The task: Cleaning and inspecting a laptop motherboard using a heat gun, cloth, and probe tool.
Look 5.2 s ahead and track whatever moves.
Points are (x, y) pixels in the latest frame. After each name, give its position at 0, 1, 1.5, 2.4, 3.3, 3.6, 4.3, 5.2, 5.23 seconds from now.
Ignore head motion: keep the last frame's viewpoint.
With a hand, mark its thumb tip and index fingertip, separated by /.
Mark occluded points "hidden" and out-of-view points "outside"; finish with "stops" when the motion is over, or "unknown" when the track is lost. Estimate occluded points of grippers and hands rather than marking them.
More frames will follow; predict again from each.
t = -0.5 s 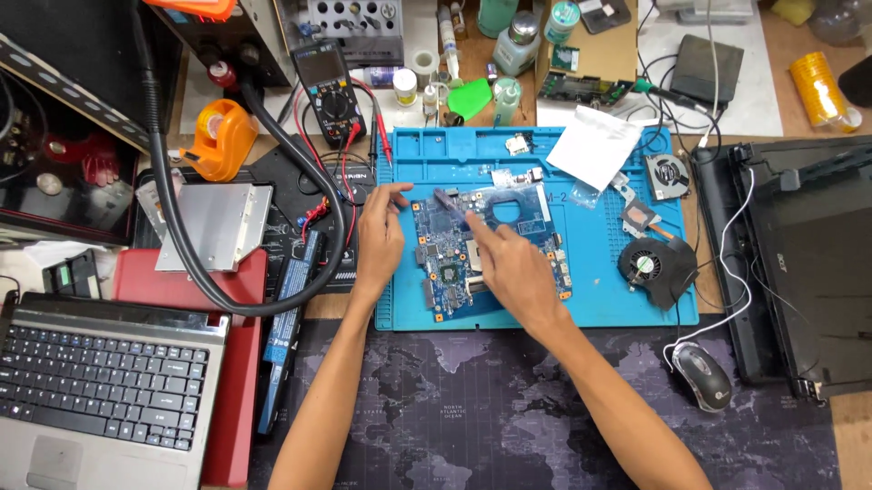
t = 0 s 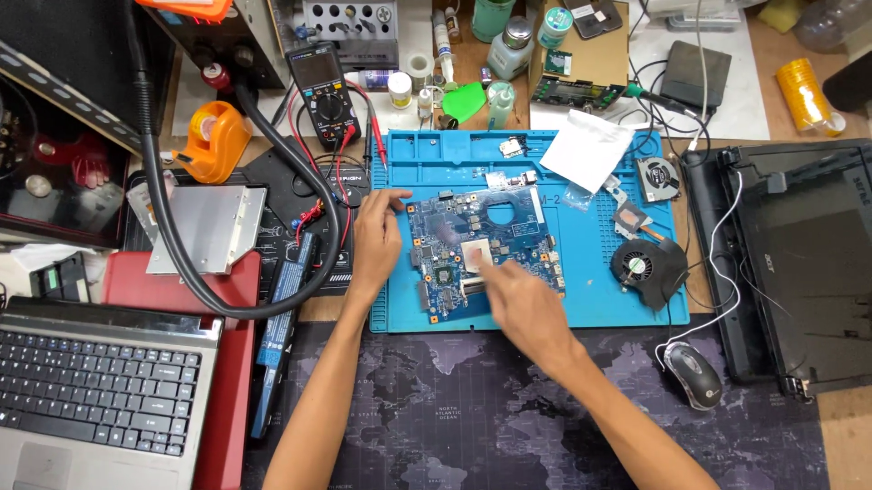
purple toothbrush: (476, 259) (495, 278) (538, 290) (572, 297) (448, 310) (445, 323) (421, 249) (444, 227) (451, 229)
right hand: (488, 282)/(468, 266) (524, 306)/(505, 285) (559, 318)/(542, 296) (586, 334)/(583, 298) (477, 347)/(462, 308) (466, 374)/(457, 324) (428, 291)/(427, 252) (462, 279)/(454, 238) (468, 275)/(462, 236)

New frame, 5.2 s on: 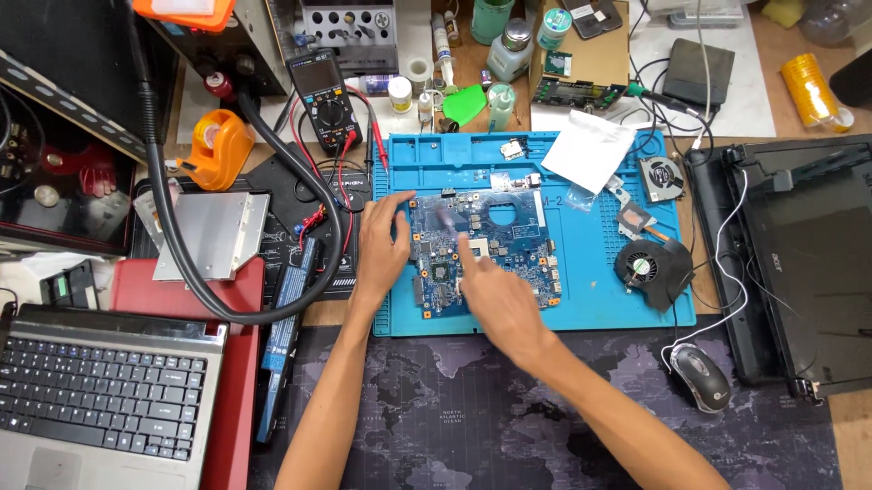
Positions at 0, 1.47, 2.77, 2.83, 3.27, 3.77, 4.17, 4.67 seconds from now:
purple toothbrush: (455, 231) (547, 213) (563, 243) (554, 251) (532, 257) (522, 268) (558, 251) (522, 245)
right hand: (472, 278)/(466, 239) (554, 248)/(551, 221) (571, 279)/(566, 247) (560, 288)/(553, 258) (542, 300)/(534, 272) (542, 311)/(530, 285) (568, 286)/(563, 256) (533, 284)/(527, 255)

